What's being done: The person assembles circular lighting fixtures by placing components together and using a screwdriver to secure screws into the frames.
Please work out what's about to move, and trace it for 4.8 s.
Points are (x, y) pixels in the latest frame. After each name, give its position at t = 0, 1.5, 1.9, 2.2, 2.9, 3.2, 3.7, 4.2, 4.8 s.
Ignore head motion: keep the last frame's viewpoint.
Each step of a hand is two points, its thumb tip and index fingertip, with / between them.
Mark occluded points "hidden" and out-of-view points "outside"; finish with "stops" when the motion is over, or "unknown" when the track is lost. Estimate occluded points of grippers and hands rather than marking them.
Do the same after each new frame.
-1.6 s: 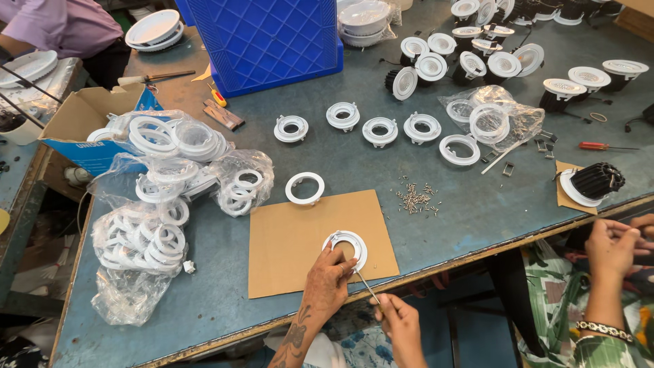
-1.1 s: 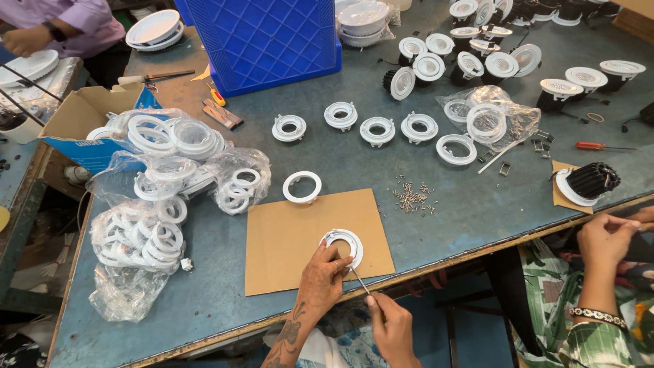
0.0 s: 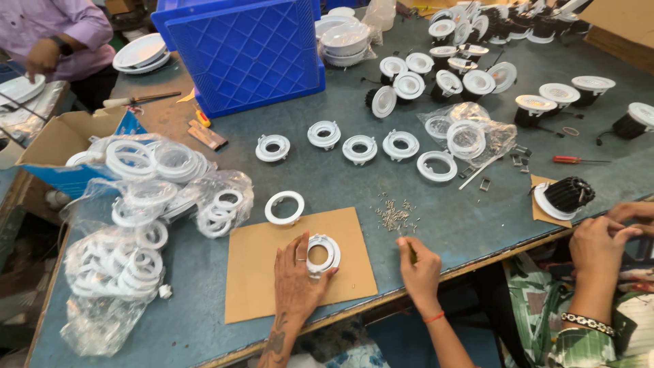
white circular fixture frame: (320, 255) (321, 248) (319, 249) (317, 252) (315, 264) (318, 278) stops
yellow-handled screwdriver: (411, 250) (403, 249) (401, 248) (384, 245) (378, 230) stops
left hand: (333, 270)/(305, 232) (318, 269)/(320, 260) (321, 269)/(322, 262) (320, 272)/(320, 266) (303, 259)/(311, 260) (311, 278)/(314, 276) (314, 282)/(315, 284) (315, 278)/(314, 278) (313, 284)/(316, 284)
right hand: (401, 239)/(401, 240) (398, 240)/(400, 238) (395, 241)/(398, 240) (379, 243)/(383, 239) (318, 271)/(319, 260) (323, 288)/(324, 275) (325, 293)/(326, 279) (325, 286)/(327, 274) (323, 286)/(328, 279)

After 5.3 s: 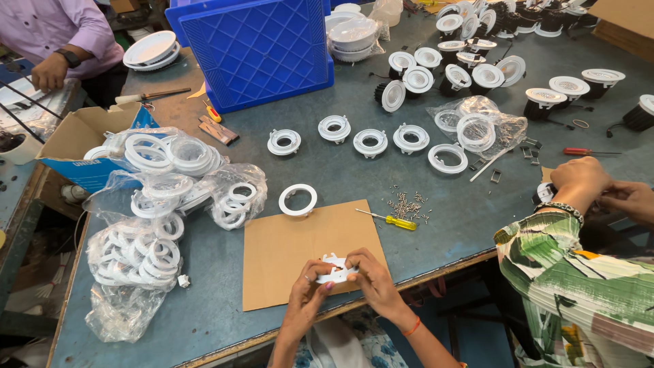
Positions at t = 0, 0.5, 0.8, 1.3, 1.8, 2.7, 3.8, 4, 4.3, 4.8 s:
white circular fixture frame: (335, 271) (337, 268) (335, 265) (328, 257) stops
yellow-handled screwdriver: (389, 220) (389, 220) (389, 220) (389, 220) (389, 219) (445, 207) (441, 210) (441, 211) (439, 212) (433, 224)
left hand: (333, 283)/(335, 277) (335, 273)/(336, 271) (329, 268)/(335, 269) (332, 281)/(334, 273) (329, 275)/(330, 269) (370, 213)/(376, 207) (417, 217)/(418, 214) (413, 218)/(417, 210) (392, 202)/(391, 199) (316, 253)/(318, 248)
right hand: (347, 274)/(348, 269) (350, 269)/(350, 266) (345, 269)/(345, 264) (341, 274)/(341, 269) (387, 231)/(384, 219) (451, 213)/(446, 207) (450, 215)/(444, 209) (450, 216)/(443, 210) (449, 216)/(443, 211) (433, 227)/(427, 218)

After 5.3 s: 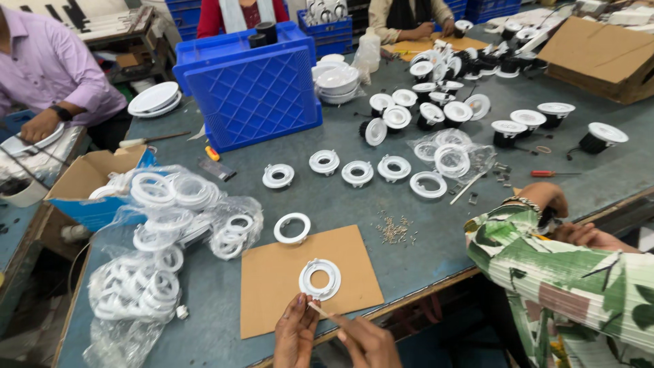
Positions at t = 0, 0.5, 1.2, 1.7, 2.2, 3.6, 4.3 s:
white circular fixture frame: (320, 279) (320, 279) (320, 279) (320, 279) (322, 278) (321, 263) (319, 269)
yellow-handled screwdriver: (342, 324) (343, 321) (352, 326) (373, 319) (374, 328) (350, 289) (363, 293)
left hand: (299, 303)/(304, 297) (311, 299)/(317, 295) (320, 298)/(327, 300) (321, 299)/(316, 286) (327, 297)/(325, 288) (316, 263)/(314, 262) (326, 285)/(324, 274)
right hand: (345, 335)/(335, 314) (349, 334)/(339, 311) (357, 327)/(345, 314) (376, 324)/(370, 308) (370, 327)/(364, 312) (353, 293)/(343, 279) (364, 295)/(356, 283)

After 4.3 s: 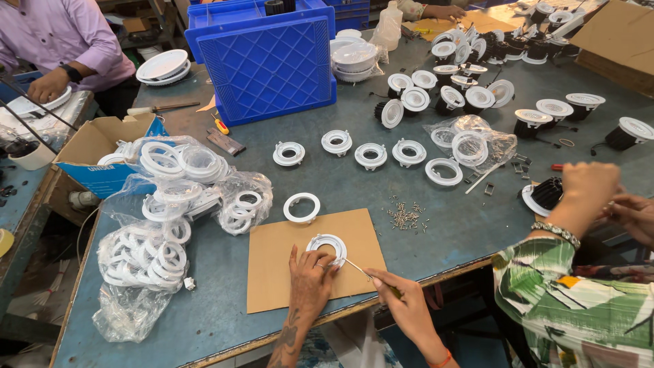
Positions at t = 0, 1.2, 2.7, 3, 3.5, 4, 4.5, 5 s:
yellow-handled screwdriver: (374, 279) (377, 288) (383, 295) (380, 292) (373, 278) (372, 278) (372, 279) (374, 292)
left hand: (335, 268)/(334, 257) (341, 268)/(341, 265) (339, 268)/(336, 258) (337, 262)/(339, 255) (330, 247)/(332, 245) (334, 248)/(335, 246) (336, 249)/(337, 248) (339, 267)/(339, 259)
right hand: (375, 280)/(366, 268) (377, 289)/(368, 276) (386, 293)/(375, 284) (386, 292)/(375, 283) (372, 279)/(363, 265) (372, 277)/(364, 265) (371, 279)/(365, 267) (371, 290)/(367, 286)

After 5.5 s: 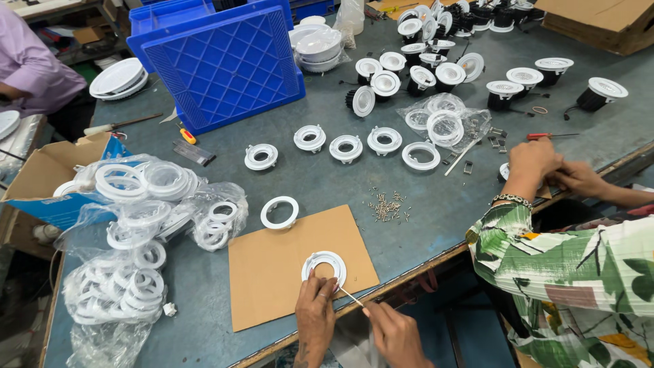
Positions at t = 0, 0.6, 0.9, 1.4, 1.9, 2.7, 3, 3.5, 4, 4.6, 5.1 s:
right hand: (370, 312)/(368, 301) (367, 318)/(369, 308) (368, 319)/(366, 323) (371, 313)/(364, 319) (367, 316)/(368, 305) (372, 323)/(374, 309) (369, 318)/(370, 308) (374, 313)/(364, 323) (365, 321)/(361, 308) (367, 316)/(362, 301) (366, 321)/(368, 308)

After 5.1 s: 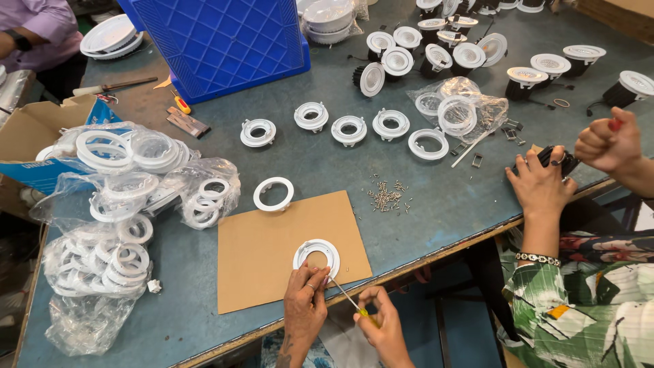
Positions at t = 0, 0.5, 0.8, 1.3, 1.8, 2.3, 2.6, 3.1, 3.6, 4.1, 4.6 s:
right hand: (355, 315)/(359, 302) (364, 300)/(359, 301) (361, 312)/(365, 304) (360, 308)/(357, 309) (365, 304)/(362, 299) (360, 306)/(363, 300) stops

